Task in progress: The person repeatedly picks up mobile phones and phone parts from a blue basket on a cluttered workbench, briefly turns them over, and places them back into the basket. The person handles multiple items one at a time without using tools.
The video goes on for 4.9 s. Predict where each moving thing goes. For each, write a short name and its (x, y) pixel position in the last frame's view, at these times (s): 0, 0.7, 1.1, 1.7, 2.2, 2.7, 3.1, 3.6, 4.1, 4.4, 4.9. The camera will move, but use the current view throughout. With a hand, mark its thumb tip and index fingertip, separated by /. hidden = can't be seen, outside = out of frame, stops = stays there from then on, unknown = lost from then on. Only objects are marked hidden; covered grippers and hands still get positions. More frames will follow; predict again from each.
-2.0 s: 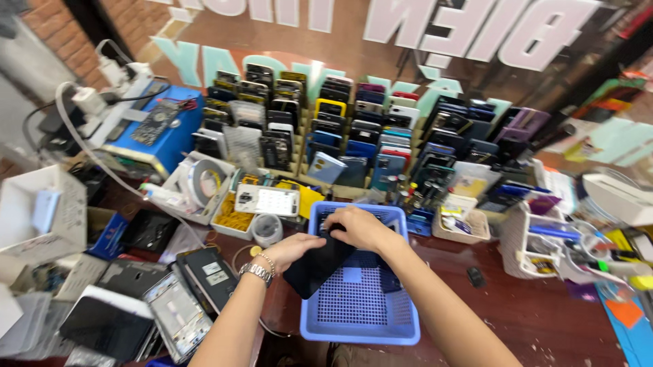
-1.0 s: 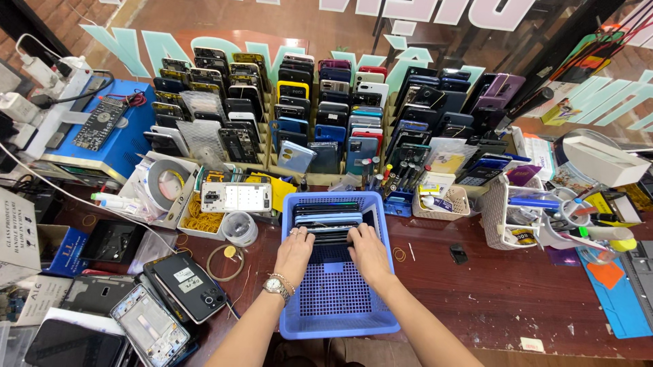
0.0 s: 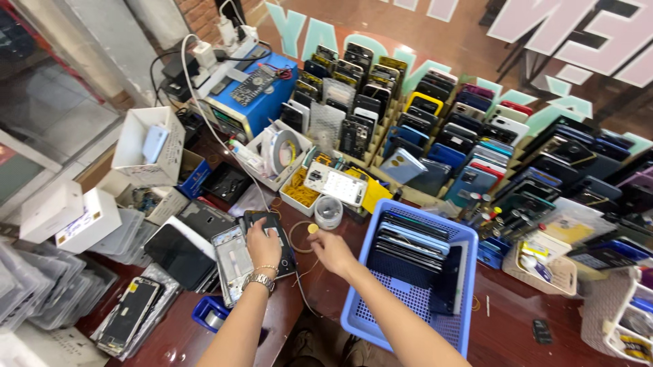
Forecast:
dark gray phone with white stickers: (271, 243) (279, 240) (285, 238) (313, 234) (322, 245) (341, 254) (371, 240) (415, 266) (409, 278) (410, 271) (404, 269)
left hand: (270, 228)/(264, 219) (274, 233)/(262, 222) (279, 237)/(272, 230) (297, 235)/(304, 227) (305, 231)/(313, 230) (329, 256)/(337, 253) (353, 258)/(361, 243) (400, 275)/(415, 264) (388, 277)/(393, 273) (392, 262)/(395, 261) (396, 266)/(401, 257)
right hand: (312, 244)/(310, 237) (299, 259)/(294, 252) (303, 249)/(300, 238) (321, 220)/(316, 219) (335, 226)/(330, 226) (362, 232)/(356, 232) (401, 251)/(396, 241) (439, 304)/(441, 284) (446, 299)/(442, 290) (446, 291)/(449, 280) (425, 281)/(434, 266)

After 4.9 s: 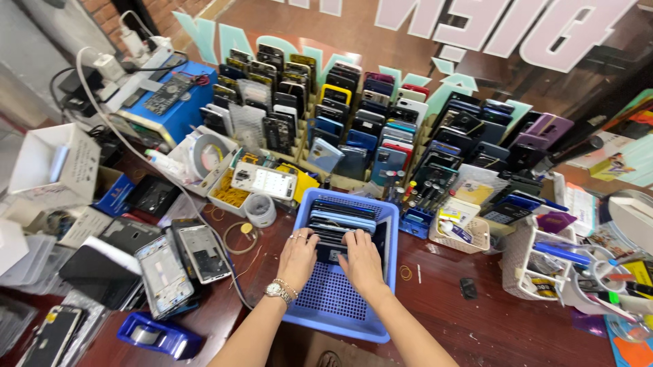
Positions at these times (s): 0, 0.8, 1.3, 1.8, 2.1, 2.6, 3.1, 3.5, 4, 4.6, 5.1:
rose gold phone: (203, 252) (203, 252) (224, 243) (243, 229) (270, 236) (323, 246) (351, 258) (324, 255) (320, 258) (339, 259) (339, 259)
left hand: (313, 249)/(317, 239) (206, 255)/(190, 249) (207, 251)/(202, 248) (218, 235)/(224, 229) (249, 240)/(255, 233) (310, 245)/(314, 239) (336, 258)/(331, 245) (319, 268)/(321, 266) (313, 264)/(313, 263) (243, 238)/(247, 235) (162, 271)/(157, 266)
right hand: (340, 258)/(345, 242) (217, 278)/(217, 258) (215, 271)/(219, 260) (253, 230)/(242, 236) (272, 237)/(269, 234) (340, 241)/(335, 234) (360, 256)/(362, 243) (334, 257)/(328, 251) (326, 259)/(323, 250) (265, 245)/(265, 236) (192, 283)/(194, 275)

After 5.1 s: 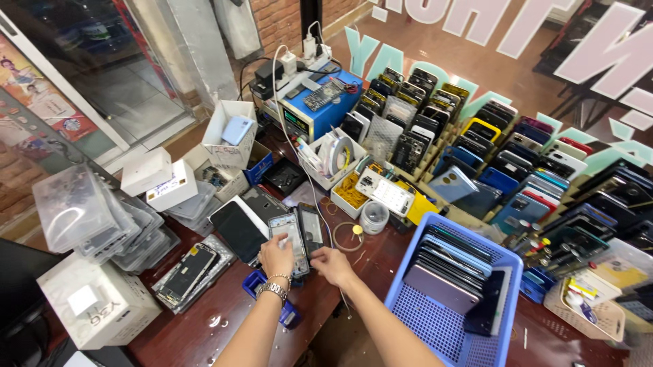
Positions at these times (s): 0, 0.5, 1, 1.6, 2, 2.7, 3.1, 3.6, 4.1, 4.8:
light blue phone frame: (289, 243) (280, 223) (339, 239) (423, 280) (459, 293) (446, 292) (430, 275) (445, 294) stops
black phone screen with worn silver back: hidden hidden (284, 246) (284, 246) (284, 246) (284, 246) (284, 246) (284, 246) (288, 250) (312, 220)
left hand: (290, 241)/(286, 236) (289, 233)/(278, 226) (332, 238)/(337, 226) (412, 277)/(418, 267) (442, 286)/(445, 280) (431, 276)/(436, 270) (425, 273)/(437, 250) (318, 249)/(314, 233) (276, 249)/(269, 241) (320, 221)/(318, 214)
right hand: (311, 261)/(312, 254) (293, 262)/(294, 251) (359, 234)/(361, 216) (462, 264)/(463, 241) (497, 309)/(493, 300) (483, 306)/(482, 297) (444, 276)/(451, 262) (351, 264)/(352, 253) (302, 260)/(307, 244) (323, 246)/(327, 229)

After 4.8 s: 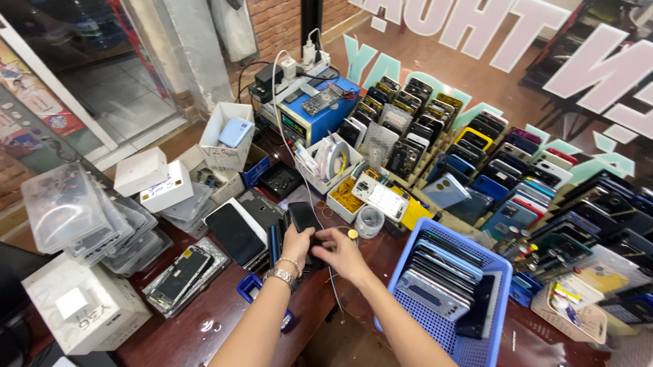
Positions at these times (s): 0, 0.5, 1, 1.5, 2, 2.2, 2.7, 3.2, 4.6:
black phone screen with worn silver back: (305, 224) (361, 243) (395, 253) (426, 290) (416, 291) (416, 287) (429, 301) (429, 301) hidden
phone screen with dotted gray metal back: (305, 232) (305, 232) (305, 232) (305, 232) (305, 232) (305, 232) (305, 232) (309, 226) (419, 260)
left hand: (313, 225)/(311, 218) (351, 236)/(354, 231) (383, 243)/(388, 241) (401, 268)/(404, 267) (409, 289)/(403, 274) (408, 268)/(405, 259) (302, 238)/(297, 235) (306, 235)/(302, 231) (412, 259)/(413, 252)
right hand: (317, 251)/(321, 234) (379, 247)/(373, 241) (419, 257)/(409, 250) (457, 297)/(453, 287) (447, 297)/(443, 289) (432, 285)/(436, 275) (323, 252)/(325, 246) (309, 250)/(314, 235) (446, 276)/(441, 270)

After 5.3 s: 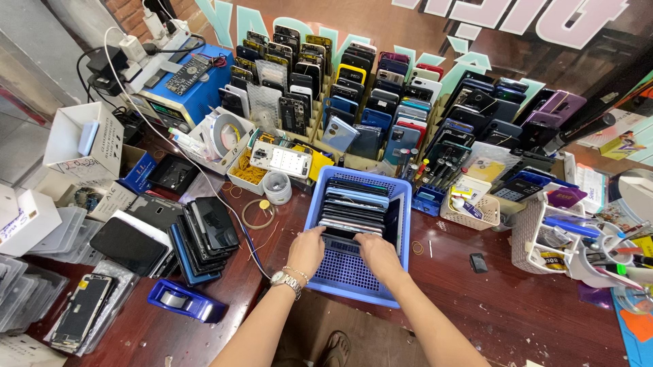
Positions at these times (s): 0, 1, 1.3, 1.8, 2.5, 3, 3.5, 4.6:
phone screen with dotted gray metal back: (342, 245) (355, 248) (355, 248) (355, 248) (355, 248) (355, 248) hidden hidden
glossy black phone screen: (216, 223) (216, 223) (216, 223) (215, 219) (224, 220) (239, 212) (292, 208) (356, 244)
left hand: (319, 239)/(322, 230) (283, 228)/(284, 218) (229, 235)/(218, 227) (218, 232)/(209, 230) (220, 231)/(215, 227) (215, 218)/(226, 217) (275, 217)/(282, 215) (338, 251)/(343, 248)
right hand: (363, 247)/(358, 239) (297, 228)/(296, 217) (258, 234)/(256, 226) (225, 241)/(225, 233) (236, 234)/(232, 226) (244, 222)/(241, 221) (301, 218)/(298, 221) (377, 260)/(376, 254)

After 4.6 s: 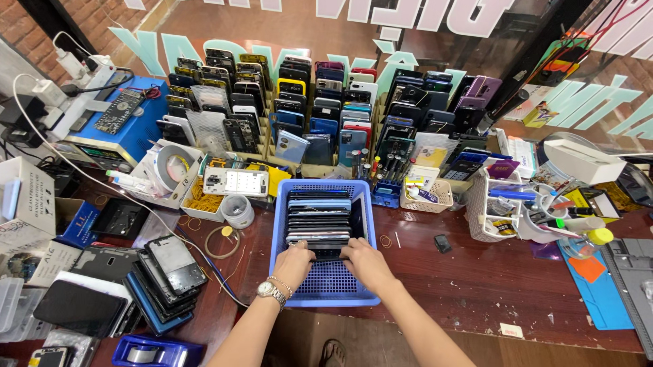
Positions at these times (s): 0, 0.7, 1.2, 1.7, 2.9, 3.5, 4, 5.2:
black phone screen with patchy silver back: (178, 263) (178, 263) (178, 263) (178, 263) (188, 253) (193, 258) (204, 248) (255, 249)
left hand: (308, 263)/(313, 259) (290, 253)/(296, 245) (256, 246)/(256, 242) (176, 271)/(150, 266) (177, 269)/(166, 269) (196, 265)/(187, 265) (194, 252)/(175, 250) (246, 255)/(247, 243)
right hand: (346, 263)/(344, 258) (340, 251)/(340, 241) (271, 246)/(272, 238) (190, 283)/(191, 272) (187, 275)/(190, 264) (199, 276)/(190, 270) (212, 265)/(200, 258) (264, 259)/(257, 249)

